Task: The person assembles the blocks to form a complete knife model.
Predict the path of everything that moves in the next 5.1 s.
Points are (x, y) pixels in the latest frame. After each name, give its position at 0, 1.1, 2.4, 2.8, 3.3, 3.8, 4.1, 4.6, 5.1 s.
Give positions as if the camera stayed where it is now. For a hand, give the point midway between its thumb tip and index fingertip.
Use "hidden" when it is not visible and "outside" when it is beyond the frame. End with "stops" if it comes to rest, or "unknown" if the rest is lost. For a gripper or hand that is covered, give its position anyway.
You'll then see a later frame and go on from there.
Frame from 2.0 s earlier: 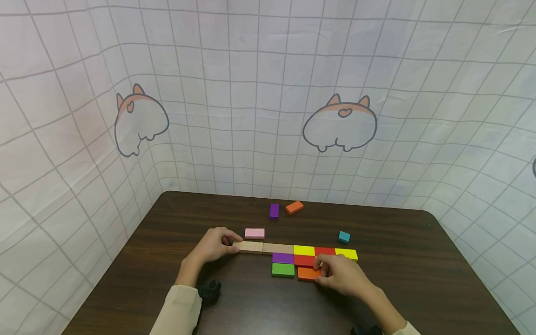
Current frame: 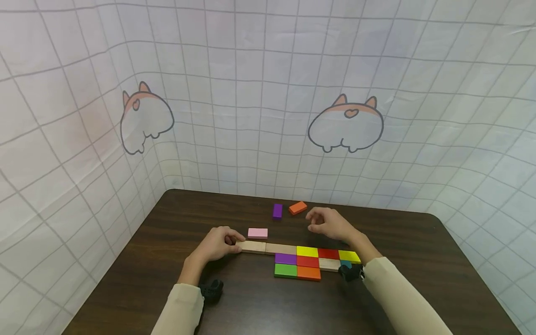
orange rectangular block: (298, 207) (298, 209) (315, 224) (334, 242) (342, 265) (337, 277) (336, 276) (335, 276) (332, 274)
right hand: (306, 223) (295, 206) (314, 224) (332, 241) (339, 262) (336, 272) stops

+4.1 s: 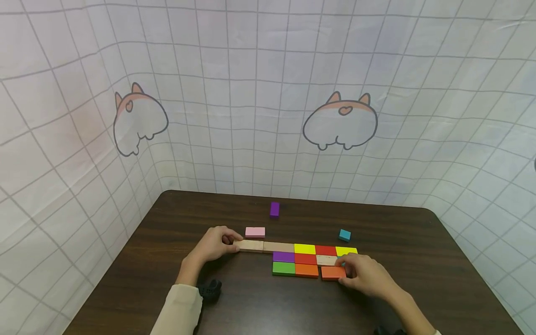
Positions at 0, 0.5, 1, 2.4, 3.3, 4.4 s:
left hand: (241, 241) (241, 242) (241, 241) (242, 241) (242, 238) (251, 228)
right hand: (333, 270) (333, 270) (330, 270) (318, 245) (330, 247) (330, 248)

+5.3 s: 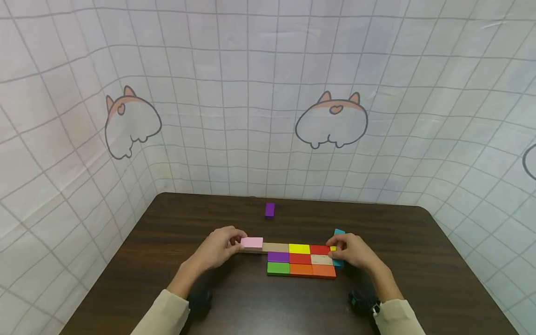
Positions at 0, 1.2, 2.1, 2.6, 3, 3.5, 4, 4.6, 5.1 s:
pink rectangular block: (252, 243) (267, 280) (275, 279) stops
left hand: (246, 241) (259, 276) (267, 275) (271, 275) (271, 273) (261, 221) (267, 210) stops

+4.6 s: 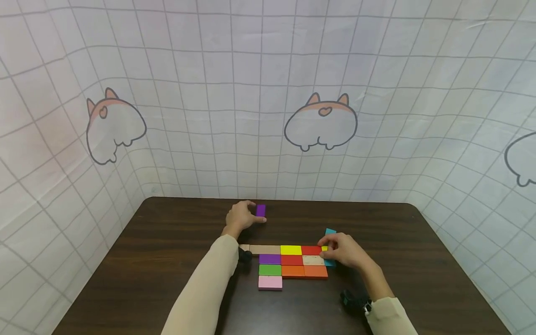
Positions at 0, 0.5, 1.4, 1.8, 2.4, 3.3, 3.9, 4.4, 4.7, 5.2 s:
purple rectangular block: (260, 211) (261, 211) (262, 215) (262, 216) (265, 212) (271, 237) (286, 268) (291, 278) (294, 281) (294, 282)
left hand: (261, 210) (262, 210) (258, 214) (259, 215) (262, 212) (267, 237) (282, 266) (287, 274) stops

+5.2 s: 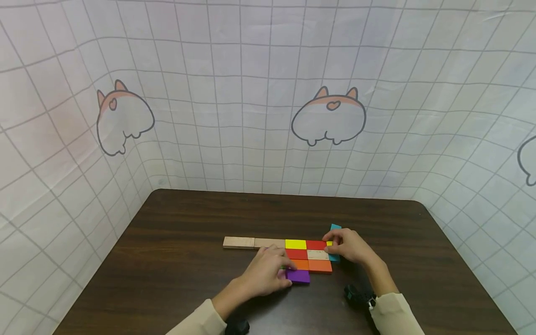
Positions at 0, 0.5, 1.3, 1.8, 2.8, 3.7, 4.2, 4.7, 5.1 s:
small teal square block: (336, 228) (336, 228) (336, 228) (336, 228) (336, 228) (336, 228) (335, 230) (341, 227) (347, 230)
left hand: (293, 272) (294, 273) (291, 273) (263, 241) (237, 238) stops

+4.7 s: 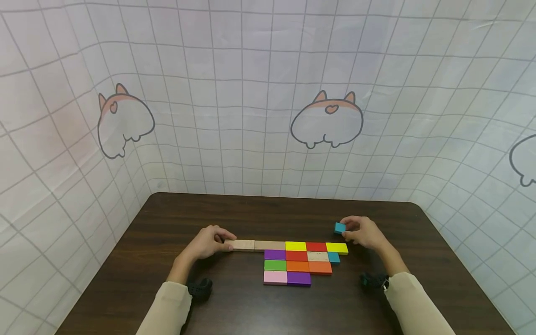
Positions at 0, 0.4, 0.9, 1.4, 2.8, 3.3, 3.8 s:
small teal square block: (340, 228) (346, 231) (346, 255) (331, 276) (316, 279) stops
right hand: (337, 227) (344, 229) (343, 252) (329, 272) (317, 276) (319, 269) (335, 245)

